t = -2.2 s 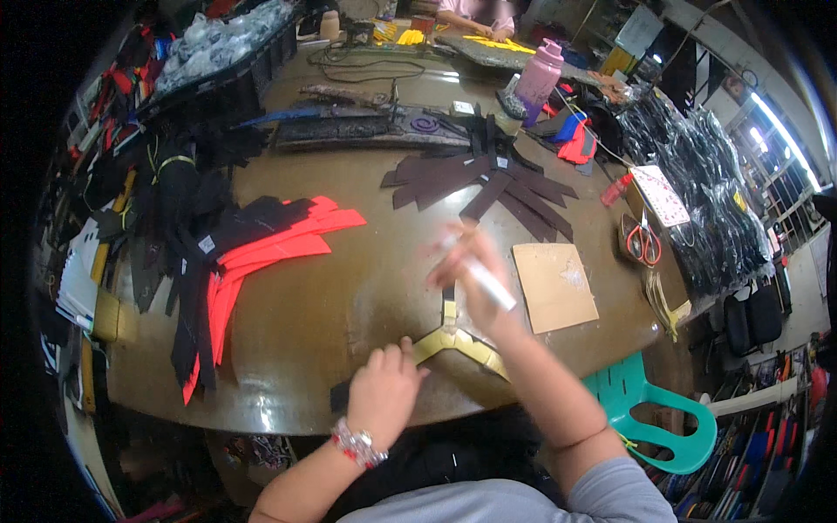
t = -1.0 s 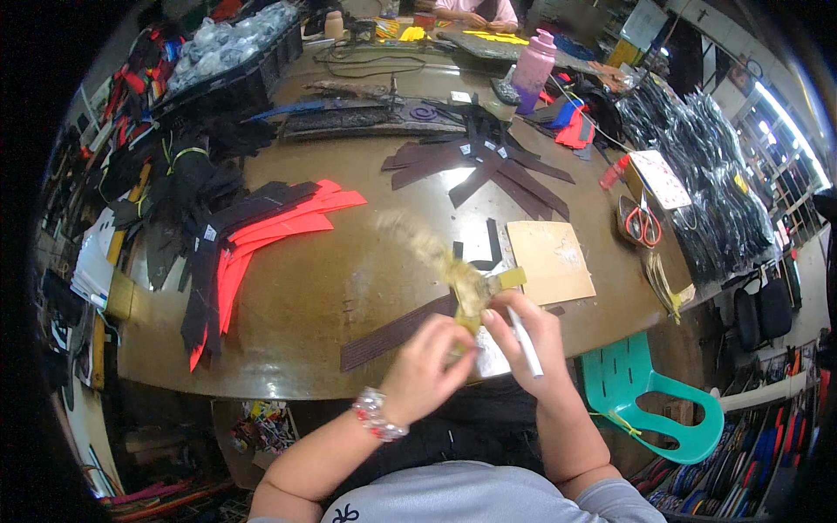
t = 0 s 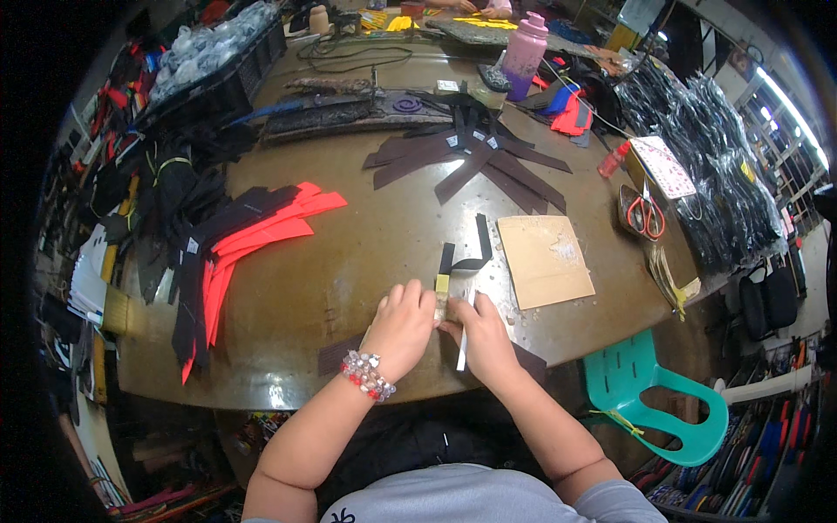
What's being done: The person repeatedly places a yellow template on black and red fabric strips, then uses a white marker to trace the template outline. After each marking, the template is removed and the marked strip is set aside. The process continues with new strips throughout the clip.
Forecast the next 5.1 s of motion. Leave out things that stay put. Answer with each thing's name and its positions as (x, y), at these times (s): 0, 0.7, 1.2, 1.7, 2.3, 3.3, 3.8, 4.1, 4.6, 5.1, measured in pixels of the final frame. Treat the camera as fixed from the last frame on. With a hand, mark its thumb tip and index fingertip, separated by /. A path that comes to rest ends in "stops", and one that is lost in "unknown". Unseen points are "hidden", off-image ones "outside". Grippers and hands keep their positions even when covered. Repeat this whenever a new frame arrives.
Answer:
yellow Y-shaped template: (442, 309) (444, 314) (445, 314) (433, 308) (438, 295) (448, 310) (454, 309) (201, 240) (178, 229) (428, 293)
white marker pencil: (466, 331) (482, 278) (472, 283) (545, 353) (476, 317) (386, 359) (525, 151) (516, 150) (447, 314) (492, 307)
dark brown Y-shaped fabric strap: (445, 319) (445, 319) (445, 319) (445, 319) (445, 319) (445, 319) (442, 300) (197, 256) (196, 233) (196, 233)
dark brown Y-shaped fabric strap: hidden hidden hidden hidden hidden hidden (495, 145) (490, 149) (417, 305) (415, 290)
left hand: (429, 321)/(429, 304) (439, 287)/(442, 268) (437, 311)/(438, 295) (493, 345)/(450, 321) (445, 333)/(444, 318) (448, 393)/(425, 353) (410, 325)/(396, 312) (189, 266)/(182, 267) (181, 306)/(182, 302) (380, 317)/(379, 303)
right hand: (444, 324)/(449, 301) (457, 276)/(468, 278) (447, 279)/(450, 272) (524, 344)/(524, 345) (456, 296)/(448, 288) (370, 345)/(377, 344) (514, 156)/(505, 132) (501, 157)/(496, 138) (429, 313)/(420, 281) (438, 300)/(444, 291)

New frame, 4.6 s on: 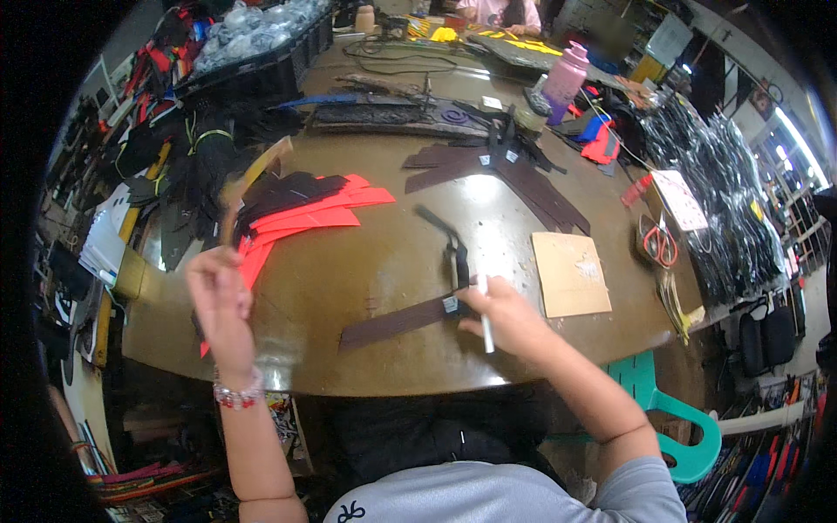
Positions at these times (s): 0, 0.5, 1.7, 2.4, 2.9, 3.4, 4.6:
yellow Y-shaped template: (235, 194) (475, 291) (448, 291) (459, 292) (446, 290) stops
white marker pencil: (485, 314) (530, 310) (489, 249) (472, 264) (542, 320) (473, 300) (487, 282)
dark brown Y-shaped fabric strap: (456, 303) (456, 288) (456, 288) (456, 288) (456, 288) (456, 288) (451, 284)
left hand: (224, 273)/(224, 269) (429, 308)/(428, 296) (443, 269)/(435, 255) (446, 286)/(442, 277) (495, 323)/(461, 308) (435, 321)/(439, 301) (435, 328)/(416, 305)
right hand: (467, 312)/(463, 281) (483, 298)/(487, 292) (468, 237)/(475, 251) (449, 256)/(454, 256) (528, 305)/(522, 318) (456, 287)/(457, 279) (477, 263)/(469, 270)

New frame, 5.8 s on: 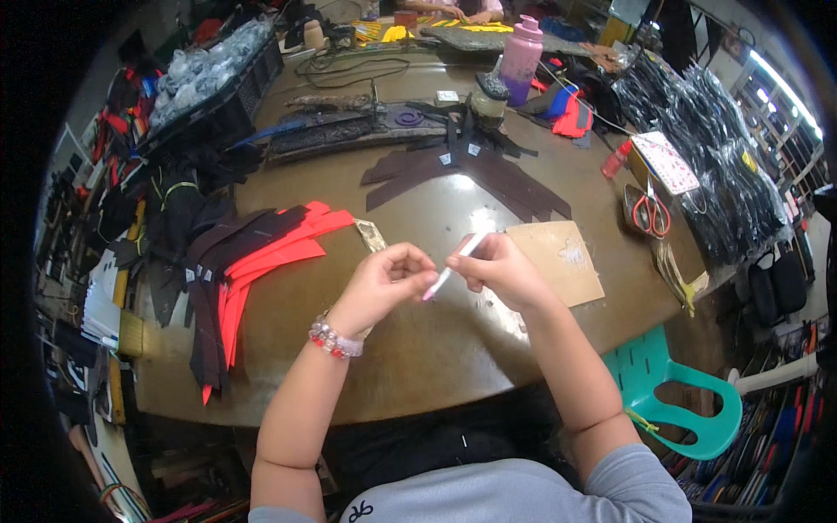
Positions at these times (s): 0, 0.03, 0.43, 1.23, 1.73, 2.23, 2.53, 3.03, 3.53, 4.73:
white marker pencil: (451, 267) (450, 257) (390, 232) (422, 240) (444, 250) (441, 248) (444, 249) (415, 266) (436, 266) (464, 259)
left hand: (423, 276)/(417, 271) (429, 275)/(426, 269) (399, 250)/(402, 246) (413, 260)/(417, 258) (420, 280)/(423, 281) (420, 284)/(419, 284) (424, 279)/(426, 273) (391, 248)/(399, 242) (402, 254)/(404, 257) (377, 247)/(380, 250)
right hand: (454, 262)/(452, 264) (446, 258)/(446, 260) (428, 266)/(421, 256) (419, 277)/(425, 271) (440, 236)/(444, 246) (438, 243)/(434, 239) (446, 238)/(443, 222) (420, 261)/(411, 271) (425, 252)/(421, 252) (466, 220)/(460, 220)

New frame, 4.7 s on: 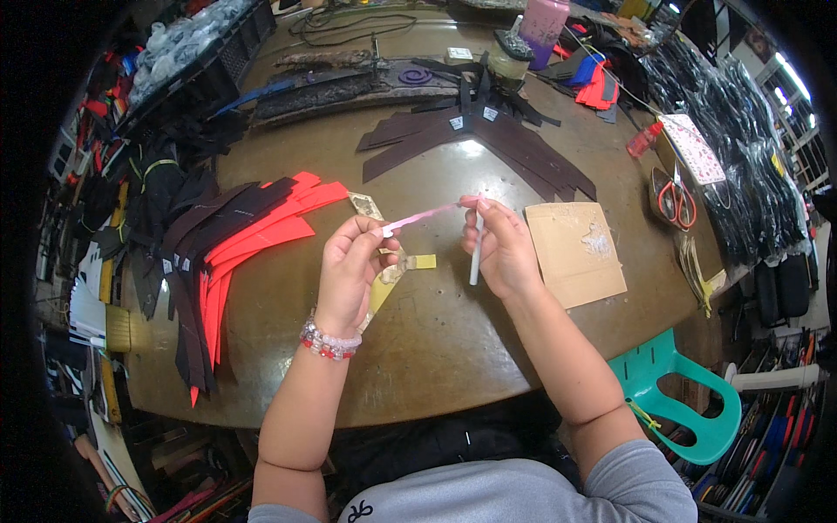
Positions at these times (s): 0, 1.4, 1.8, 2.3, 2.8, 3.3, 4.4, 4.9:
yellow Y-shaped template: (396, 261) (396, 261) (396, 261) (396, 261) (396, 261) (406, 275) (312, 273) (329, 300)
white marker pencil: (477, 245) (491, 239) (497, 222) (473, 228) (491, 129) (494, 82) (492, 320) (339, 69)
dark brown Y-shaped fabric strap: (460, 123) (460, 123) (460, 123) (460, 123) (466, 122) (476, 114) (451, 305) (443, 311)
pink and white pencil wrapper strip: (418, 217) (411, 207) (246, 262) (216, 435) hidden hidden hidden hidden
left hand: (374, 230)/(378, 233) (329, 221)/(341, 218) (195, 265)/(196, 257) (207, 430)/(208, 426) (155, 411)/(144, 409) (390, 282)/(393, 254) (315, 320)/(260, 272) (352, 374)/(330, 344)
right hand: (482, 198)/(474, 197) (498, 197)/(487, 193) (498, 190)/(490, 180) (473, 206)/(473, 201) (482, 130)/(478, 114) (487, 99)/(481, 81) (465, 307)/(470, 283) (330, 79)/(329, 76)

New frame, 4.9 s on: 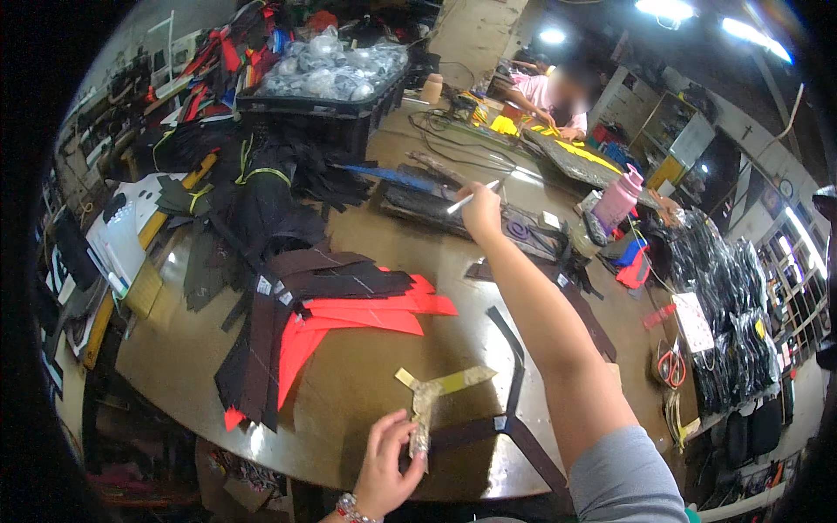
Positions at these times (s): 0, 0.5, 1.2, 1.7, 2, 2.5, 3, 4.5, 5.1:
yellow Y-shaped template: (425, 391) (424, 389) (424, 389) (424, 390) (425, 389) (424, 390) (534, 407) (504, 423) (504, 414)
white marker pencil: (472, 197) (460, 191) (427, 190) (423, 201) (457, 318) (435, 422) (549, 417) (539, 403) (572, 432)
left hand: (421, 455)/(416, 426) (426, 460)/(421, 429) (426, 460)/(421, 431) (425, 462)/(421, 435) (395, 445)/(396, 429) (403, 405)/(390, 369) (497, 430)/(499, 405) (501, 404)/(508, 384) (518, 449)/(504, 442)
right hand: (462, 202)/(460, 198) (457, 193)/(452, 191) (423, 192)/(423, 193) (417, 198)/(412, 194) (433, 325)/(443, 316) (430, 422)/(430, 391) (533, 413)/(539, 397) (524, 398)/(531, 398) (554, 428)/(551, 430)

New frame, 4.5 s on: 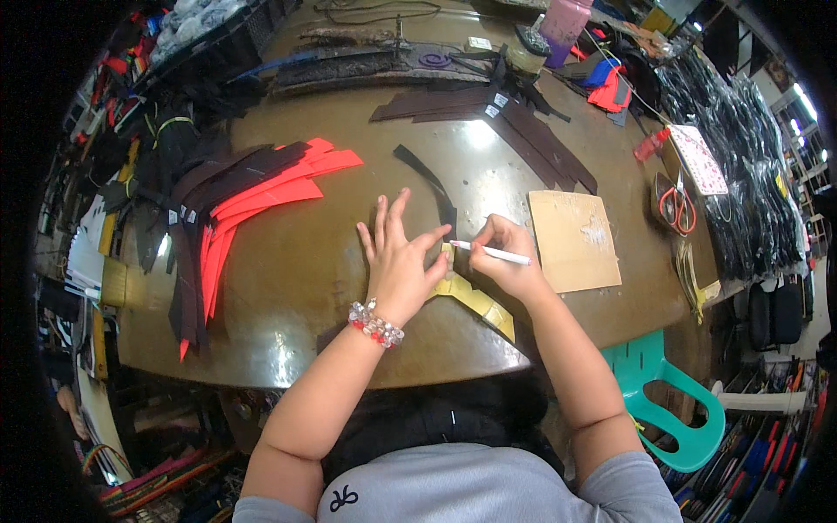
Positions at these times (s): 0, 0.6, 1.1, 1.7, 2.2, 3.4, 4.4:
yellow Y-shaped template: (449, 282) (443, 272) (444, 271) (444, 279) (452, 277) (138, 256) (446, 253)
white marker pencil: (492, 252) (538, 288) (549, 330) (482, 272) (378, 344) (518, 96) (474, 271)
dark brown Y-shaped fabric strap: (493, 110) (493, 110) (493, 110) (493, 110) (493, 110) (500, 107) (448, 257)
left hand: (442, 259)/(445, 233) (471, 314)/(453, 307) (487, 311)/(464, 298) (402, 351)/(394, 321) (440, 375)/(430, 332) (151, 295)/(155, 289) (438, 268)/(434, 241)
right hand: (471, 248)/(481, 247) (511, 284)/(510, 287) (520, 316)/(511, 315) (443, 259)/(453, 266) (359, 324)/(369, 325) (518, 104)/(515, 99) (456, 259)/(465, 247)

